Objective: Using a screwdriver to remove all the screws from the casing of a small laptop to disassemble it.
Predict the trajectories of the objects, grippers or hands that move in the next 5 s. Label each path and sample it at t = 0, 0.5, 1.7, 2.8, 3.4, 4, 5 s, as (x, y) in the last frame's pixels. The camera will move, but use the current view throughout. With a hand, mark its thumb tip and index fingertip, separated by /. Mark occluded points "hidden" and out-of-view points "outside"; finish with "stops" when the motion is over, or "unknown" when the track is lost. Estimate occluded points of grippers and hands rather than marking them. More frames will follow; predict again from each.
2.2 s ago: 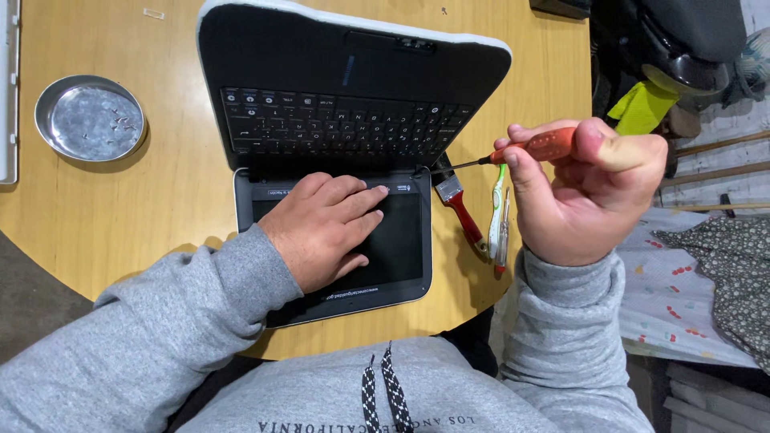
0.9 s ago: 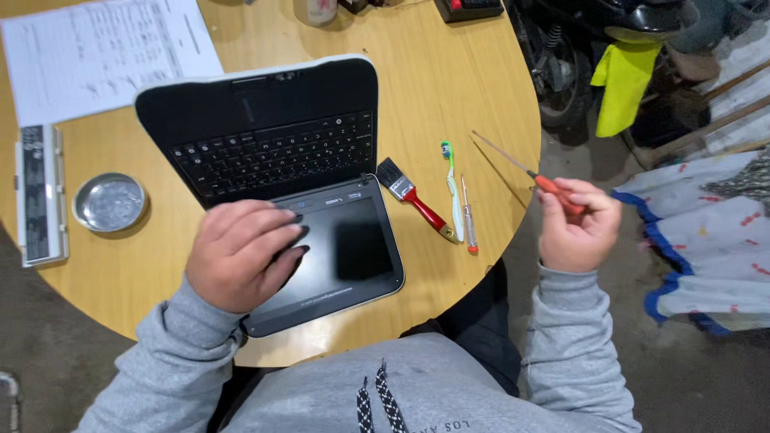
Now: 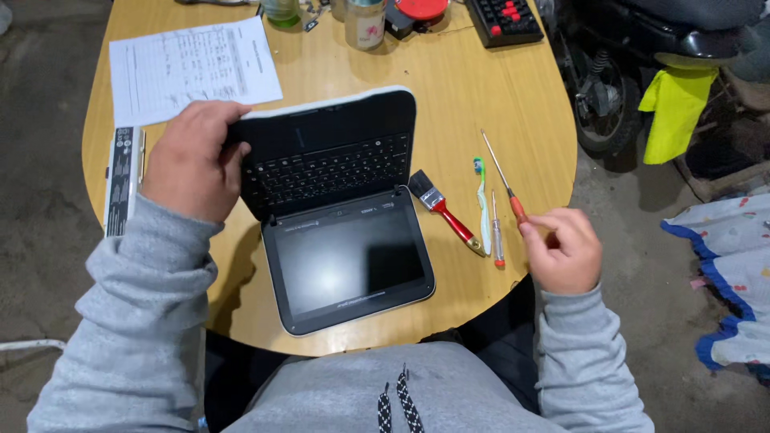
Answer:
small white laptop: (334, 207) (354, 259) (350, 268) (360, 274) (350, 272) (346, 266) (346, 266)
long orange-handled screwdriver: (508, 188) (507, 189) (507, 189) (507, 189) (507, 189) (507, 189) (601, 253)
round metal screw dish: (178, 194) (178, 194) (178, 194) (179, 195) (287, 213) (368, 267) (365, 269)
left hand: (232, 145)/(242, 112) (296, 321)/(304, 311) (311, 359)/(278, 271) (204, 229)/(184, 214) (282, 237)/(279, 242) (360, 300)/(348, 237) (369, 313)/(360, 228)
right hand: (525, 222)/(532, 221) (473, 303)/(456, 244) (431, 316)/(437, 264) (423, 337)/(435, 278) (415, 325)/(427, 275) (528, 229)/(547, 202) (688, 285)/(652, 269)

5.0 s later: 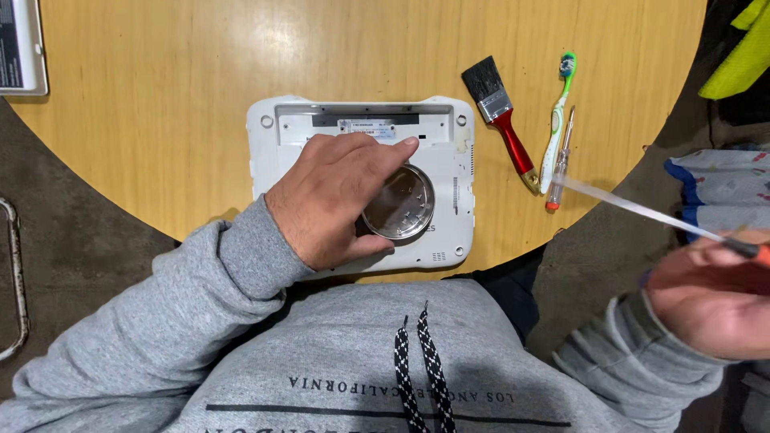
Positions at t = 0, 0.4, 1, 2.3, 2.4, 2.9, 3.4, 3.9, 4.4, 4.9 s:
long orange-handled screwdriver: (710, 236) (610, 271) (540, 254) (618, 275) (622, 276) (649, 298) (660, 343) (643, 348) (619, 386) (680, 352)
round metal screw dish: (398, 202) (397, 206) (399, 207) (175, 89) (164, 91) stops
left hand: (388, 250)/(405, 145) (383, 249)/(407, 149) (383, 246)/(399, 194) (211, 138)/(128, 44) (194, 134)/(117, 47) (248, 173)/(193, 106) (425, 290)/(440, 274) (426, 292)/(428, 290) (426, 307)/(422, 301) (367, 259)/(360, 229)
right hand: outside/(752, 262) (703, 315)/(703, 274) (604, 278)/(690, 258) (706, 306)/(662, 261) (710, 306)/(659, 262) (734, 331)/(760, 296) (739, 369)/(686, 314) (733, 377)/(669, 321) (630, 420)/(614, 344) (693, 399)/outside

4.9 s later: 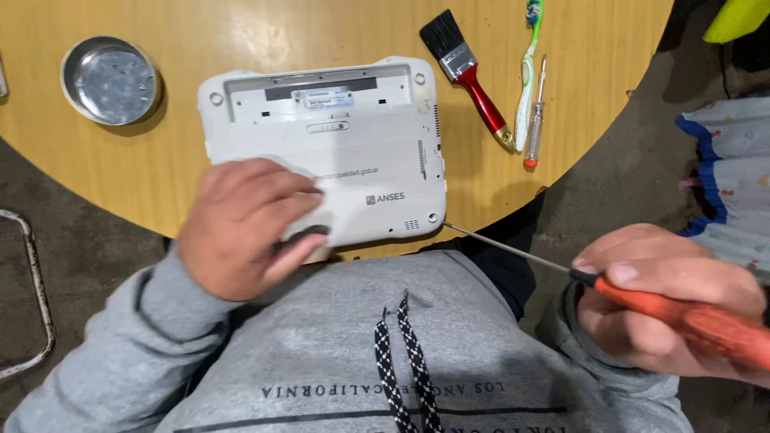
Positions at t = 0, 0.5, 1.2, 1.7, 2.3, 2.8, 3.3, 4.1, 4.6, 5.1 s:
long orange-handled screwdriver: (602, 284) (575, 251) (544, 235) (526, 241) (503, 224) (512, 246) (516, 230) (511, 231) (510, 240) (505, 233)
left hand: (327, 233)/(316, 203) (310, 261)/(283, 190) stops
right hand: (652, 343)/(753, 318) (603, 296)/(685, 246) (563, 278)/(670, 241) (541, 289)/(531, 224) (538, 286)/(586, 238) (547, 299)/(569, 279) (530, 282)/(610, 241) (556, 269)/(590, 248) (525, 285)/(578, 261) (557, 276)/(582, 241)

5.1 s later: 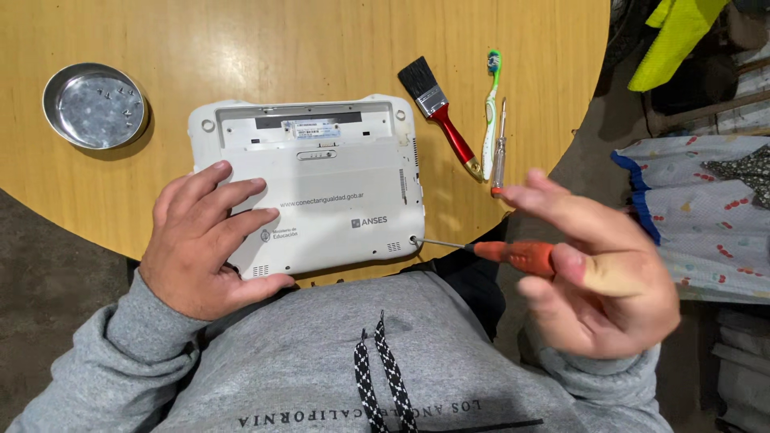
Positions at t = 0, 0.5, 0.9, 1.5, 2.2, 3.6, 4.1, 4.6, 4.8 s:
long orange-handled screwdriver: (486, 249) (488, 258) (492, 257) (487, 248) (492, 244) (493, 252) (541, 251) (501, 245) (493, 265)
right hand: (530, 286)/(551, 253) (518, 301)/(549, 277) (506, 304)/(562, 270) (536, 293)/(557, 260) (518, 300)/(564, 253) (494, 290)/(569, 261) (589, 271)/(676, 256) (529, 282)/(592, 249) (527, 313)/(543, 292)

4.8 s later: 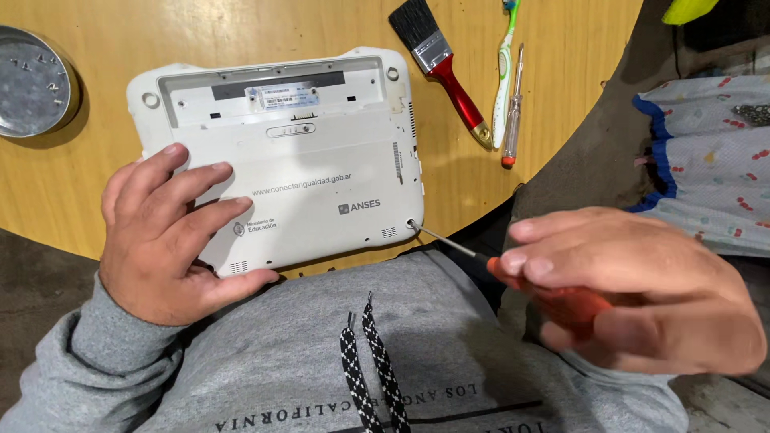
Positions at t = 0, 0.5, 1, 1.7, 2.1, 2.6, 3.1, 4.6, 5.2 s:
small white laptop: (285, 160) (286, 160) (285, 162) (287, 165) (296, 164) (368, 126) (368, 137) (318, 161) (318, 161)
long orange-handled screwdriver: (503, 268) (504, 266) (493, 274) (496, 277) (568, 301) (662, 254) (658, 257) (350, 159) (358, 151)
left hand: (279, 278)/(241, 205) (279, 279)/(241, 203) (278, 275)/(240, 204) (277, 278)/(242, 207) (285, 275)/(248, 202) (343, 228)/(320, 158) (336, 239)/(318, 170) outside (10, 79)/(6, 65)
right hand: (541, 326)/(564, 310) (516, 313)/(568, 304) (517, 311)/(573, 324) (514, 307)/(588, 325) (612, 342)/(737, 346) (747, 315)/outside (753, 316)/outside (394, 223)/(407, 207) (404, 211)/(421, 194)

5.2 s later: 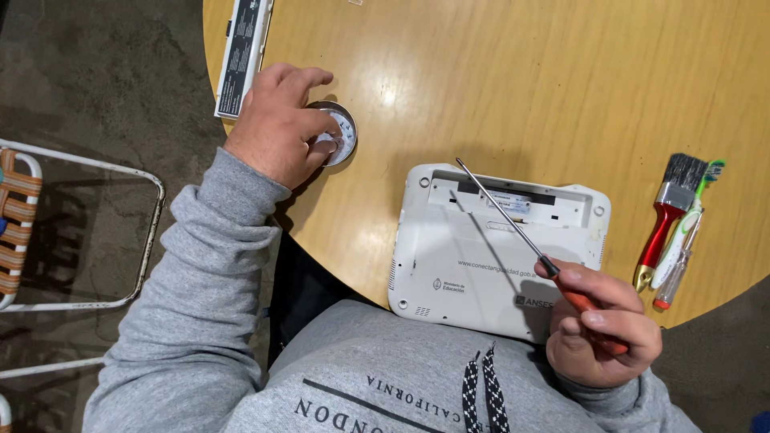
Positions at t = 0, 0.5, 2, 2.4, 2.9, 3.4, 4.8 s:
long orange-handled screwdriver: (546, 263) (545, 265) (548, 263) (549, 260) (606, 424) (598, 423) outside
left hand: (324, 140)/(331, 134) (323, 139)/(329, 131) (314, 115)/(319, 115) (376, 232)/(370, 235) (405, 308)/(389, 285) (412, 316)/(393, 293) (422, 319)/(402, 302)
right hand: (575, 326)/(596, 318) (573, 327)/(596, 318) (579, 323)/(599, 315) (588, 320)/(605, 309) outside outside outside

